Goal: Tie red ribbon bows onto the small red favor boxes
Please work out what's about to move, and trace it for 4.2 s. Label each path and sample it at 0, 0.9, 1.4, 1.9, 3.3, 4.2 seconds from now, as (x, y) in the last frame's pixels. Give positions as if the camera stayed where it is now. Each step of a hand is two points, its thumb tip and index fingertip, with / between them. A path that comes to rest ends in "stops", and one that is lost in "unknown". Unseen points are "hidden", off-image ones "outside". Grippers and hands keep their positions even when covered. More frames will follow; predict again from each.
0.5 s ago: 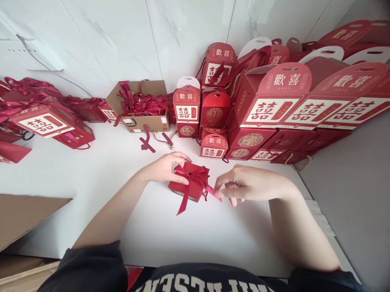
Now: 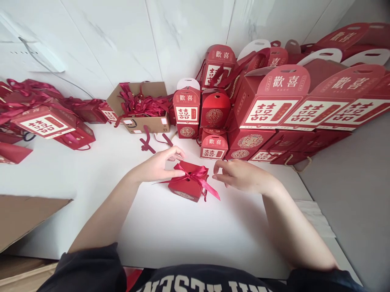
small red favor box with tied bow: (188, 182) (183, 190) (129, 167) (19, 155) stops
small red favor box with rounded flaps: (214, 145) (214, 145) (214, 145) (214, 145) (205, 164) (203, 161)
left hand: (186, 173)/(185, 162) (185, 207)/(177, 167) (131, 174)/(112, 155) (103, 143)/(105, 140) (203, 178)/(213, 175) (194, 160)/(195, 161)
right hand: (215, 175)/(217, 177) (206, 185)/(205, 184) (197, 173)/(198, 177) (197, 173)/(197, 176) (202, 191)/(207, 177) (218, 173)/(213, 169)

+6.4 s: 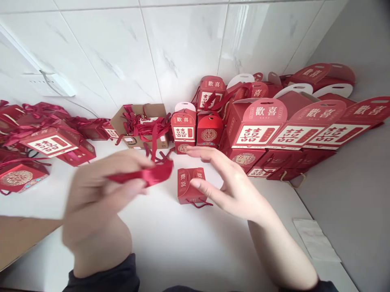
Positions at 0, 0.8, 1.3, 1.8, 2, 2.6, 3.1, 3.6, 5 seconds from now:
long red satin ribbon: (149, 173) (238, 165) (286, 196) (291, 206) (253, 211) (251, 209) (250, 209) (247, 205) (213, 219)
left hand: (146, 177)/(146, 180) (214, 202)/(216, 205) (207, 282)/(202, 287) (190, 190)/(192, 192) (189, 178)/(190, 178) (191, 181)/(192, 175) (195, 175)/(198, 176) (196, 177)/(195, 181) (180, 181)/(186, 163)
right hand: (194, 185)/(186, 159) (259, 139)/(255, 148) (344, 130)/(336, 131) (367, 138)/(347, 167) (216, 182)/(234, 186) (210, 177)/(226, 184) (207, 184)/(219, 190) (205, 179)/(215, 189) (191, 174)/(189, 180)

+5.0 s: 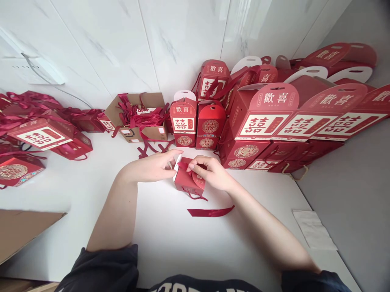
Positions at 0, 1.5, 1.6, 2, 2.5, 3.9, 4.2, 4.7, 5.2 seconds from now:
small red favor box with rounded flaps: (190, 177) (191, 177) (191, 177) (191, 177) (191, 178) (186, 185) stops
long red satin ribbon: (213, 212) (199, 172) (199, 172) (202, 173) (202, 171) (196, 169) (192, 146) (191, 150) (193, 153)
right hand: (191, 166)/(189, 173) (213, 165)/(214, 168) (213, 168)/(216, 173) (207, 179)/(209, 178) (204, 169)/(208, 177) (215, 131)/(217, 132) (200, 135)/(200, 135) (194, 138)/(193, 139) (196, 136)/(198, 141)

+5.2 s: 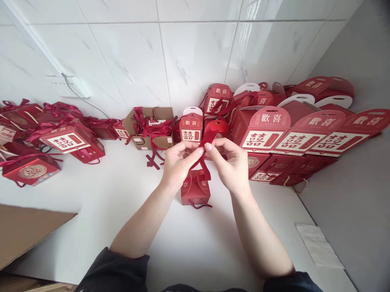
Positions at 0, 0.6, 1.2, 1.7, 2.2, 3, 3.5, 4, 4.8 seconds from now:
small red favor box with rounded flaps: (195, 187) (196, 187) (209, 187) (211, 187) (213, 188) (207, 190) (208, 191) stops
long red satin ribbon: (203, 160) (207, 148) (220, 147) (229, 148) (226, 151) (215, 148) (216, 148) (221, 146) (213, 159)
left hand: (205, 149)/(202, 149) (186, 187)/(194, 181) (209, 192)/(213, 187) (211, 182)/(214, 181) (212, 187)/(216, 184) (206, 194)/(210, 189) (206, 194)/(211, 188) (210, 191)/(214, 188) (211, 191)/(212, 189)
right hand: (207, 145)/(208, 149) (218, 134)/(218, 141) (230, 129)/(229, 137) (241, 131)/(241, 140) (237, 133)/(236, 142) (224, 127)/(224, 137) (225, 129)/(227, 140) (230, 127)/(230, 138) (217, 136)/(214, 129)

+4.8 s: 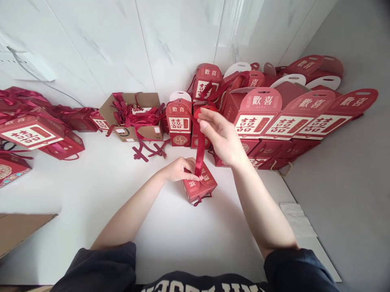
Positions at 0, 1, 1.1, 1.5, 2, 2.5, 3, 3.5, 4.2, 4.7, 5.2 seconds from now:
long red satin ribbon: (200, 148) (198, 168) (197, 164) (211, 145) (227, 152) (200, 167) (202, 168) (201, 168) (199, 167) (193, 164) (208, 141)
left hand: (200, 181)/(202, 180) (200, 186)/(196, 185) (200, 185)/(200, 184) (198, 186)/(203, 182) (198, 186)/(198, 184) (199, 185)/(195, 186) (200, 186)/(196, 186) (199, 185)/(198, 185) (200, 184)/(202, 182) stops
right hand: (204, 123)/(201, 116) (190, 156)/(190, 153) (191, 151)/(193, 146) (215, 131)/(224, 101) (242, 140)/(281, 85) (207, 144)/(199, 139) (210, 177)/(204, 179) (200, 175)/(203, 178) (200, 175)/(197, 172) (187, 168)/(190, 170) (209, 137)/(205, 139)

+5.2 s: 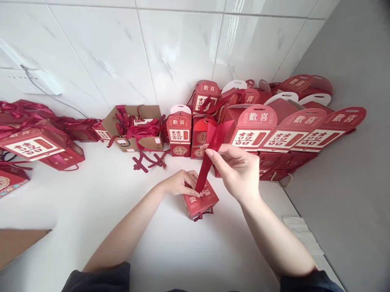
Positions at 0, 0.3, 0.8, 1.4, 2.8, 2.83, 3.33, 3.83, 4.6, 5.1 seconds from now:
long red satin ribbon: (208, 157) (210, 160) (210, 158) (198, 178) (201, 180) (201, 180) (200, 181) (203, 182) (199, 185) (203, 187)
left hand: (200, 198)/(202, 195) (200, 198)/(203, 195) (200, 197)/(203, 195) (201, 196)/(204, 194) (201, 198)/(205, 194) (201, 198)/(205, 194) (201, 197)/(204, 194) (203, 187)/(200, 193) unknown
right hand: (210, 153)/(206, 154) (216, 149)/(214, 140) (215, 134)/(215, 119) (208, 185)/(206, 190) (210, 177)/(211, 165) (209, 178)/(209, 166) (209, 176)/(210, 175) (210, 188)/(204, 188) (167, 221)/(164, 220) (204, 193)/(212, 192)

